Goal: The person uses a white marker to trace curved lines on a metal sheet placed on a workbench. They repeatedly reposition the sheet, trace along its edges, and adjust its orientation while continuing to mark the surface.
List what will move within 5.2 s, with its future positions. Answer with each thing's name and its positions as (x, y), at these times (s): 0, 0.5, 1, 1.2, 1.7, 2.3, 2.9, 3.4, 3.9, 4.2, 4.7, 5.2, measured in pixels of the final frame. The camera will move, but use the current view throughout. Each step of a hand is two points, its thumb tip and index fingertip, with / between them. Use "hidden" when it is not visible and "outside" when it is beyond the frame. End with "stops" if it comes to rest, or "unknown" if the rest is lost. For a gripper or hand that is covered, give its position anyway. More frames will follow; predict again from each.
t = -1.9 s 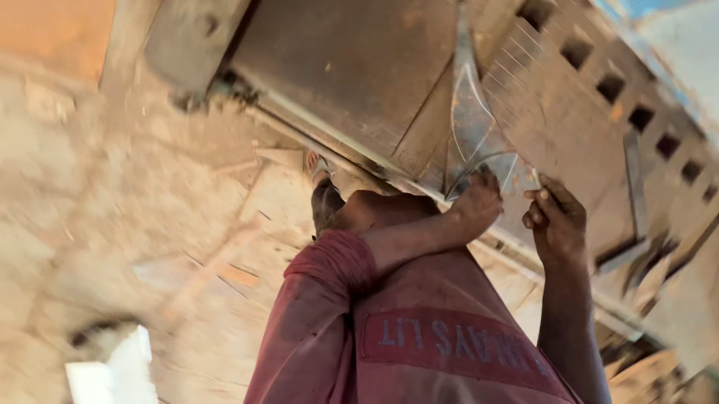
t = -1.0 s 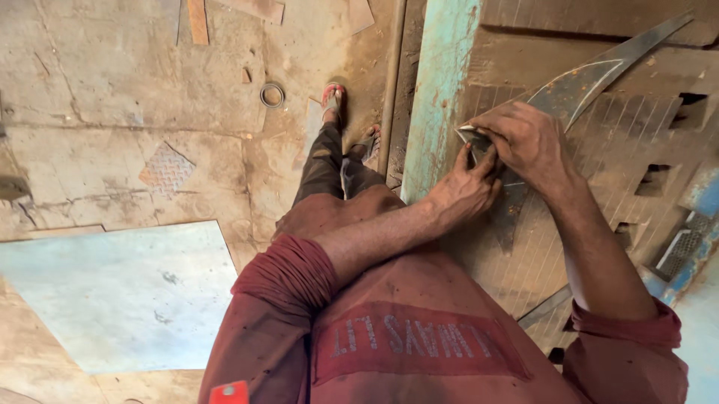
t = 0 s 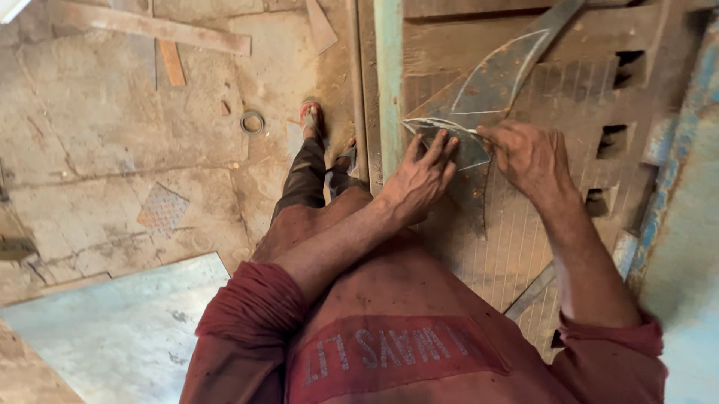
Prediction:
large curved triangular metal sheet: (472, 112) (472, 112) (472, 112) (472, 112) (472, 112) (472, 112) (472, 112) (472, 112) (472, 112) (472, 112) (472, 112) (396, 95)
small fin-shaped metal template: (447, 144) (461, 148) (441, 137) (439, 135) (446, 135) (460, 144) (452, 166) (429, 178) (316, 280) (288, 288) (399, 300) (404, 287)
white chalk marker: (476, 132) (505, 142) (420, 112) (421, 112) (421, 112) (493, 143) (514, 191) (496, 255) (466, 273) (449, 284) (422, 300) (418, 296)
left hand: (430, 190)/(449, 158) (429, 187)/(447, 156) (441, 178)/(458, 151) (444, 176)/(461, 151) (436, 183)/(456, 149) (442, 180)/(449, 152) (443, 161)/(453, 144) (434, 164)/(448, 128) (309, 230)/(316, 220) (293, 234)/(304, 224) (326, 107)/(337, 102) (336, 84)/(340, 88)
right hand: (496, 137)/(483, 128) (513, 150)/(511, 139) (440, 106)/(427, 101) (437, 107)/(425, 103) (443, 104)/(425, 103) (516, 150)/(499, 142) (520, 205)/(522, 190) (497, 265)/(504, 256) (415, 282)/(407, 284) (316, 253)/(320, 243) (415, 285)/(429, 287) (420, 284)/(433, 286)

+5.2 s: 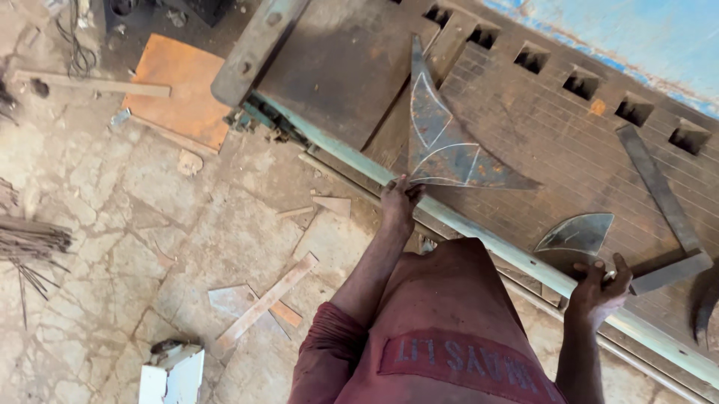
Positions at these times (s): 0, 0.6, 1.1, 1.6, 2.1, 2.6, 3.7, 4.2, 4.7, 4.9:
large curved triangular metal sheet: (440, 144) (339, 86) (320, 63) (341, 58) (301, 54) stops
small fin-shaped metal template: (580, 235) (580, 235) (580, 235) (580, 235) (546, 219) (552, 215) (337, 120) (337, 118) (348, 121) (374, 118)
white chalk marker: (609, 275) hidden hidden hidden hidden hidden (405, 166) hidden hidden hidden
left hand: (403, 176)/(407, 177) (274, 110)/(272, 101) (349, 171)/(355, 174) (364, 176)/(366, 178) (329, 194)/(335, 193) (324, 197)/(330, 195) (350, 138)/(334, 119) (348, 137)/(330, 114) (338, 139)/(333, 127) (336, 152)/(339, 146)
right hand: (597, 262)/(612, 255) (599, 280)/(605, 273) (445, 310)/(440, 305) (476, 315)/(470, 307) (544, 231)/(524, 245) (548, 229)/(553, 240) (389, 162)/(395, 154) (392, 167)/(395, 147) (397, 164)/(403, 154) (401, 173)/(399, 172)

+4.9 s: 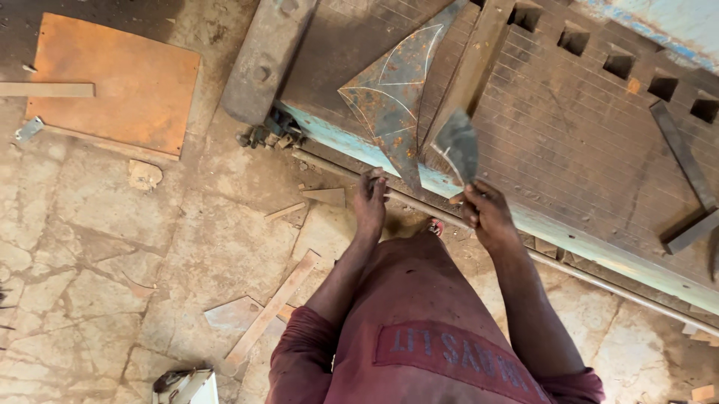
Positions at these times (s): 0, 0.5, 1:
small fin-shaped metal template: (457, 145) (402, 154) (463, 181)
left hand: (382, 175)/(379, 168) (391, 171)/(394, 174) (413, 189)/(412, 192)
right hand: (465, 186)/(457, 185) (402, 203)/(404, 206) (456, 194)/(453, 196)

